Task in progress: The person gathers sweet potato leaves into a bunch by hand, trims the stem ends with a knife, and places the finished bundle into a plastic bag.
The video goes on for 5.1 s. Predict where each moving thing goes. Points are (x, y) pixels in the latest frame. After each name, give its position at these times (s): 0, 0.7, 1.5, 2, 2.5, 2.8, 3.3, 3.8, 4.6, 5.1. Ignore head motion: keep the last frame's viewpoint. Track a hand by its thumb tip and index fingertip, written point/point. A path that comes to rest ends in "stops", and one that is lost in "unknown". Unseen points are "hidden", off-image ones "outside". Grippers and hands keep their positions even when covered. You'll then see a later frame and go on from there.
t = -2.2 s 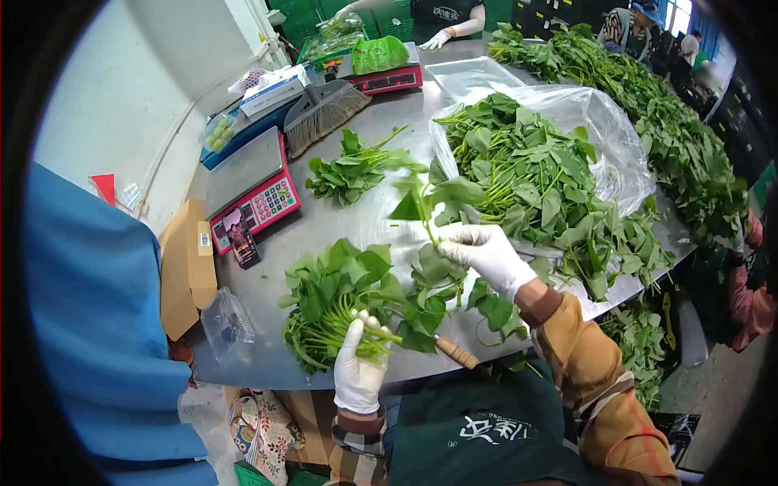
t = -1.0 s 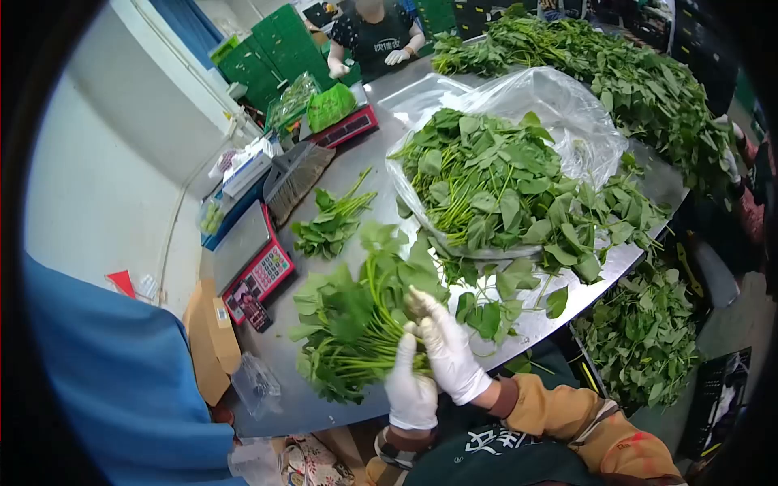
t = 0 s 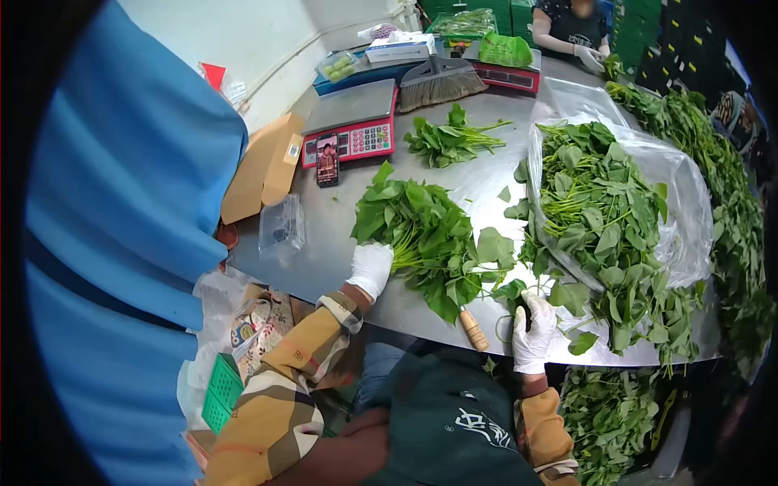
large bunch of sweet potato leaves: (413, 231) (410, 227) (403, 224) (359, 219) (370, 213) (385, 217) (453, 224) (437, 224) (433, 228) (438, 241)
left hand: (382, 255)/(380, 258) (384, 256)/(386, 257) (382, 264)/(380, 255) (370, 247)/(383, 238) (388, 259)/(401, 247) (424, 267)/(428, 256) (467, 293)/(466, 278) (460, 291)/(453, 266) (458, 294)/(454, 266) (464, 302)/(471, 281)
right hand: (520, 312)/(526, 296) (519, 313)/(524, 299) (518, 312)/(520, 299) (518, 311)/(520, 298) (518, 311)/(520, 297) (487, 306)/(491, 280) (453, 306)/(478, 274) (472, 304)/(481, 282) (457, 306)/(460, 285) (450, 303)/(444, 290)

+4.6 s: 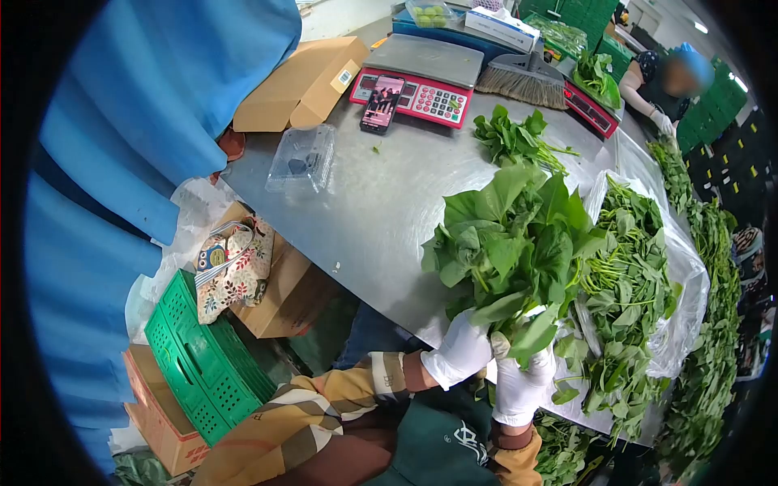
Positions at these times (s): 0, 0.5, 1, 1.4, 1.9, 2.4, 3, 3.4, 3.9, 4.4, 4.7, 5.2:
large bunch of sweet potato leaves: (511, 252) (503, 263) (502, 260) (500, 255) (507, 262) (487, 224) (566, 253) (564, 247) (621, 207) (490, 145) (516, 152) (555, 136)
left hand: (508, 331)/(516, 301) (499, 333)/(515, 315) (502, 333)/(503, 314) (493, 328)/(498, 311) (495, 338)/(503, 313) (501, 315)/(504, 299) (519, 313)/(530, 291) (513, 322)/(521, 295) (479, 299)/(472, 243) (429, 241)/(418, 213) (429, 241)/(421, 215) (430, 241)/(425, 216)
right hand: (502, 343)/(519, 327) (495, 337)/(504, 328) (492, 339)/(500, 328) (493, 336)/(501, 328) (495, 344)/(503, 333) (522, 346)/(544, 311) (521, 317)/(527, 292) (533, 295)/(516, 287) (608, 235)/(597, 229) (515, 176)/(528, 146) (536, 170)/(535, 164) (571, 147)/(571, 143)

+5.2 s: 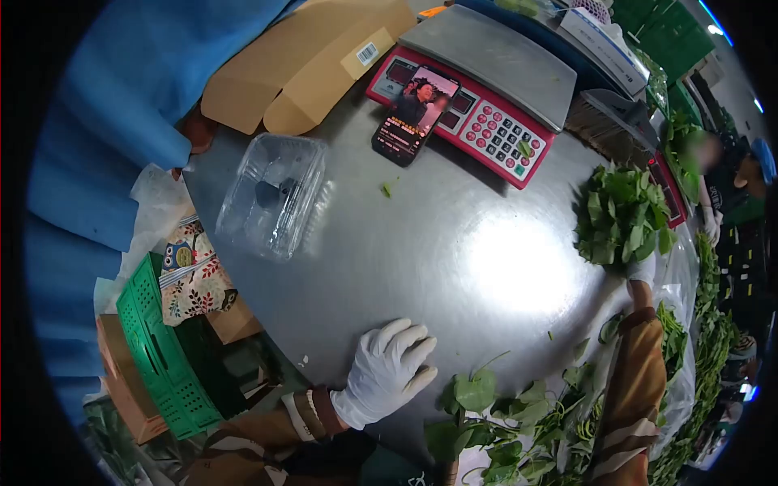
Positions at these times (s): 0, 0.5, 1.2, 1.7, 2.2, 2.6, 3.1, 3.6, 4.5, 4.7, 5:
wooden-handled knife: (453, 468) (453, 468) (453, 468) (453, 468) (453, 468) (453, 468) (459, 466) (497, 458) (532, 426) (534, 378) (517, 331)
clump of loose leaf scraps: (501, 423) (501, 423) (501, 423) (501, 423) (501, 423) (501, 423) (501, 423) (501, 423) (501, 423) (501, 423) (478, 392)
left hand: (430, 371)/(433, 342) (431, 368)/(434, 341) (426, 377)/(430, 353) (427, 381)/(427, 358) stops
right hand: (636, 237)/(636, 229) (640, 238)/(651, 237) (637, 310)/(650, 280) (515, 466)/(533, 446) (506, 466)/(526, 458) (505, 467)/(527, 459) (449, 483)/(472, 472) (489, 478)/(501, 464) (540, 446)/(529, 430) (510, 426)/(532, 388) (441, 403)/(473, 368)

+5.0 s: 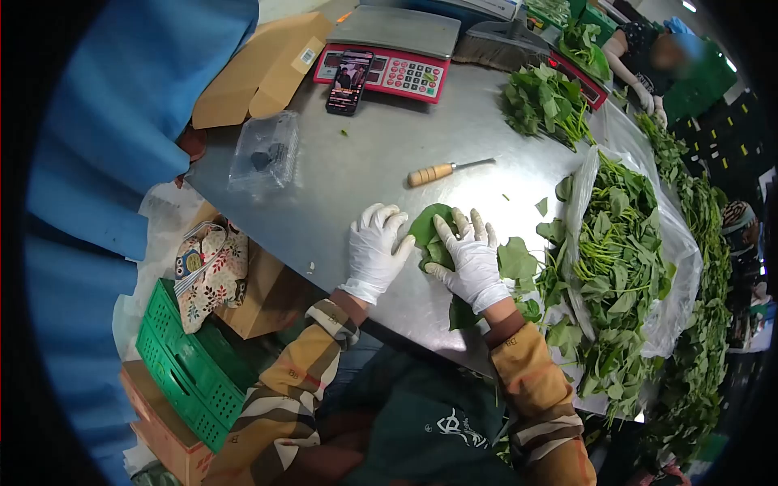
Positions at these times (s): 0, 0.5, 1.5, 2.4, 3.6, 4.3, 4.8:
clump of loose leaf scraps: (462, 255) (478, 271) (516, 303) (513, 306) (503, 301) stops
left hand: (408, 240)/(404, 218) (409, 238)/(403, 218) (507, 328)/(512, 299) unknown
right hand: (431, 265)/(440, 218) (468, 280)/(479, 244) (496, 328)/(529, 289) (498, 329)/(522, 294) (473, 315)/(490, 285) (480, 316)/(489, 299) (481, 316)/(491, 300)

